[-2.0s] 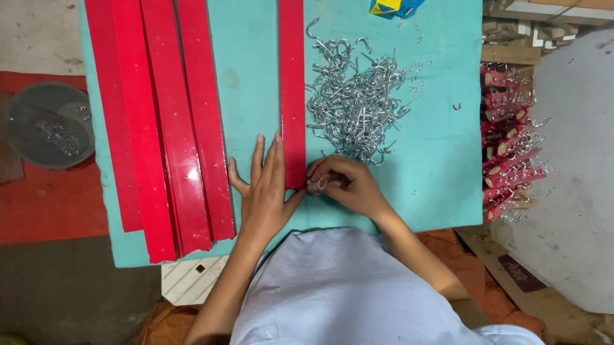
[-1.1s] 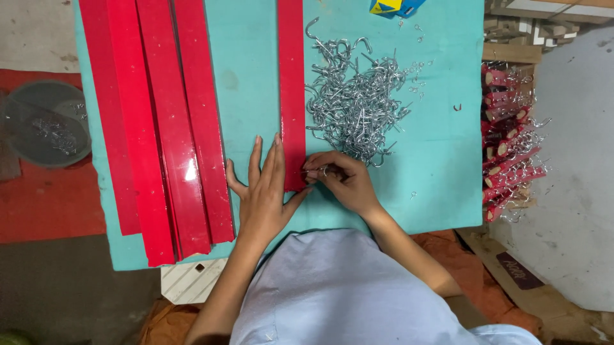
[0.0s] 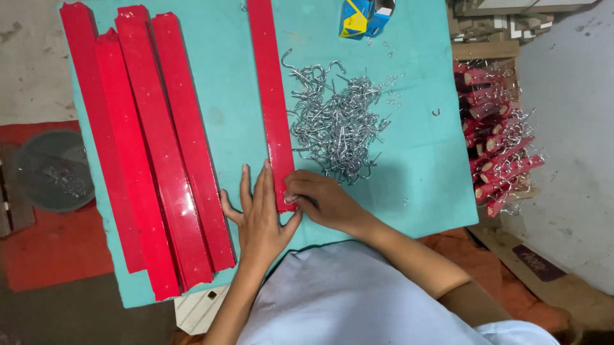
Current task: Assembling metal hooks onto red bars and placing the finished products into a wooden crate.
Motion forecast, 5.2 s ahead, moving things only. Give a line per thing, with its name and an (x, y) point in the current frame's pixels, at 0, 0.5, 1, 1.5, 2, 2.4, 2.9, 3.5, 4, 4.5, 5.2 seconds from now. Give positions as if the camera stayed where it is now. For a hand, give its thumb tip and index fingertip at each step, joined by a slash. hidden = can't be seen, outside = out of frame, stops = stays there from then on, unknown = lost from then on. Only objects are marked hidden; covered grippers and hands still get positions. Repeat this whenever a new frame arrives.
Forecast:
red bar: (272, 102) (274, 108) (276, 112) (272, 110) (272, 110) (273, 111) (272, 110) (272, 110) (272, 109) (271, 109) (277, 119)
metal hook: (290, 198) (303, 221) (295, 228) stops
metal hook: hidden hidden (336, 70) (337, 95) (297, 176) (300, 184) (293, 164) (294, 161) (293, 159) (280, 165) (287, 177)
left hand: (300, 209)/(270, 165) (317, 230)/(278, 169) (321, 221)/(276, 168) (310, 221)/(274, 167) (309, 222)/(279, 167) (310, 222)/(292, 179) (309, 223)/(281, 170) (309, 223)/(280, 171) (309, 222)/(281, 170) (315, 218)/(274, 168) (314, 217)/(278, 169)
right hand: (293, 194)/(285, 200) (315, 232)/(303, 217) (335, 75)/(335, 64) (344, 94)/(330, 93) (304, 184)/(290, 172) (305, 194)/(294, 184) (296, 166)/(293, 171) (297, 160)/(296, 172) (297, 161)/(299, 169) (291, 167)/(289, 172) (300, 85)/(303, 86)

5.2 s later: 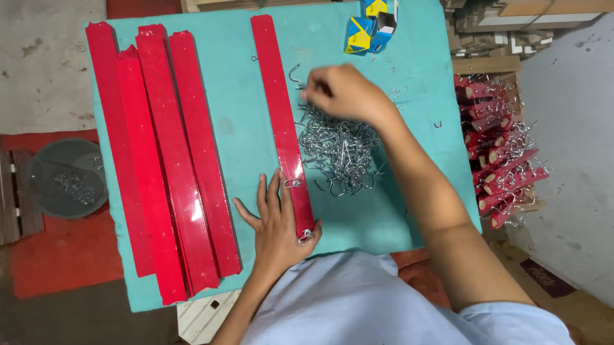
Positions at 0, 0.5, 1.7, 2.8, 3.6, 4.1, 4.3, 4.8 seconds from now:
metal hook: (295, 75) (301, 64) (285, 120) (290, 125) (281, 124) hidden hidden hidden
right hand: (307, 96)/(309, 97) (303, 63)/(305, 67) (285, 127)/(289, 117) (289, 127)/(294, 126) (291, 123)/(287, 125) (279, 139)/(285, 142) (277, 143)/(283, 147) (297, 119)/(286, 122)

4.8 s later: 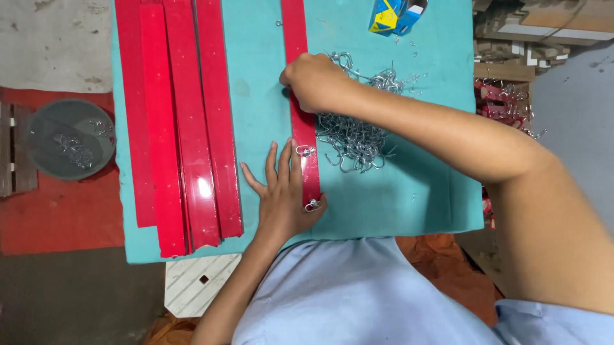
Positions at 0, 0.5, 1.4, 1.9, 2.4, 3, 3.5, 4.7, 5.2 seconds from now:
metal hook: hidden hidden hidden hidden hidden (345, 62) (344, 31) (296, 30) (298, 32)
right hand: (313, 91)/(301, 93) (327, 114)/(295, 81) (299, 97)/(302, 101) (301, 104)/(301, 100) (330, 53)/(335, 45) (343, 68)/(346, 58) (337, 36)/(330, 35) (293, 15)/(290, 17) (305, 16)/(315, 23)

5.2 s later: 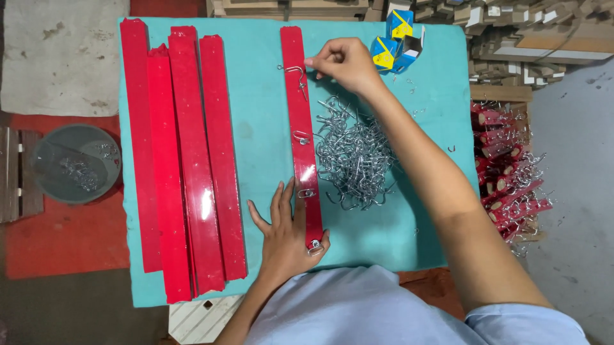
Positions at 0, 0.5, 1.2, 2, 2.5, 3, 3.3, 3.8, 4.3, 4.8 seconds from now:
metal hook: (298, 76) (298, 77) (296, 97) (306, 66) (307, 70) (306, 70) (302, 72) (299, 75) (293, 83) (296, 86)
right hand: (305, 62)/(314, 68) (303, 85)/(306, 82) (306, 102)/(298, 91) (301, 79)/(300, 75) (302, 80)/(304, 77) (303, 79)/(305, 75) (298, 81)/(304, 81) (299, 86)/(306, 84) (296, 92)/(302, 86) (331, 111)/(339, 109)

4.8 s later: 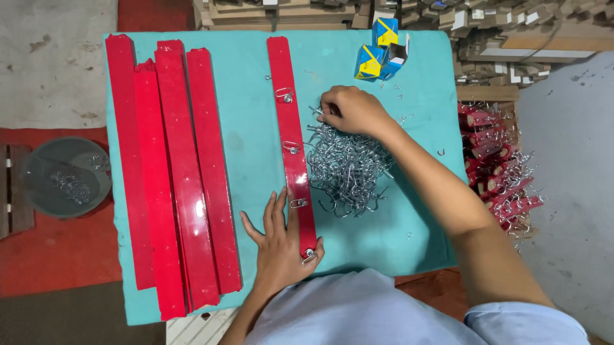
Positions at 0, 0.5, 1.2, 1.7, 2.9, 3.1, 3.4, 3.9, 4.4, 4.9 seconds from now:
red bar: (293, 148) (294, 147) (294, 148) (295, 146) (295, 147) (296, 148) (296, 147) (289, 148) (288, 142) (345, 141)
metal hook: (318, 112) (330, 83) (307, 45) (288, 45) hidden hidden (278, 37) outside stops
left hand: (321, 239)/(296, 197) (321, 239)/(306, 209) (322, 239)/(300, 202) (321, 239)/(298, 198) (323, 242)/(296, 199) (322, 242)/(298, 198) (323, 245)/(301, 200) (317, 249)/(288, 199) (310, 251)/(287, 204) (341, 268)/(337, 215)
right hand: (321, 119)/(330, 116) (335, 79)/(334, 75) (300, 48)/(305, 48) (287, 40)/(294, 39) (285, 48)/(280, 46) (273, 43)/(282, 44) (279, 47)/(284, 43) (289, 68)/(287, 45) (280, 50)/(292, 12) (393, 30)/(390, 23)

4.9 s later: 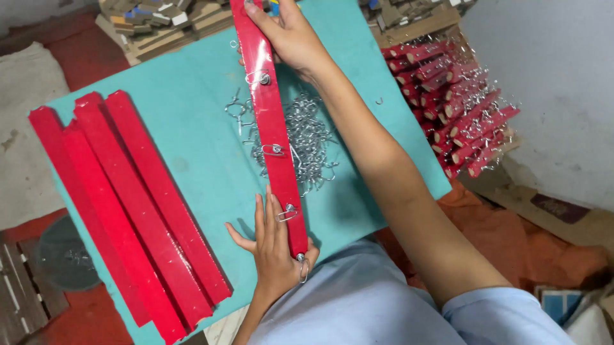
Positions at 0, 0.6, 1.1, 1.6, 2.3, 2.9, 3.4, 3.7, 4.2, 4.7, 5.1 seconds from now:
red bar: (272, 127) (430, 100) (482, 75) (439, 65) (437, 66) (433, 48) stops
red bar: (168, 195) (168, 195) (168, 195) (168, 195) (168, 195) (168, 195) (168, 195) (168, 195) (169, 195) (200, 176) (209, 171)
left hand: (304, 243)/(276, 198) (419, 213)/(425, 164) (463, 116)/(464, 91) (444, 70)/(443, 50) (442, 70)/(442, 47) (471, 79)/(448, 45) (390, 146)/(389, 119) (270, 199)/(269, 176) (209, 224)/(174, 207) (245, 216)/(212, 189) (221, 219)/(187, 194)
right hand: (248, 8)/(251, 2) (508, 2)/outside (570, 19)/(571, 20) (470, 57)/(475, 53) (456, 70)/(462, 63) (489, 59)/(486, 49) (407, 133)/(395, 125) (317, 200)/(305, 202) (221, 229)/(204, 220) (227, 197)/(212, 181) (229, 190)/(215, 173)

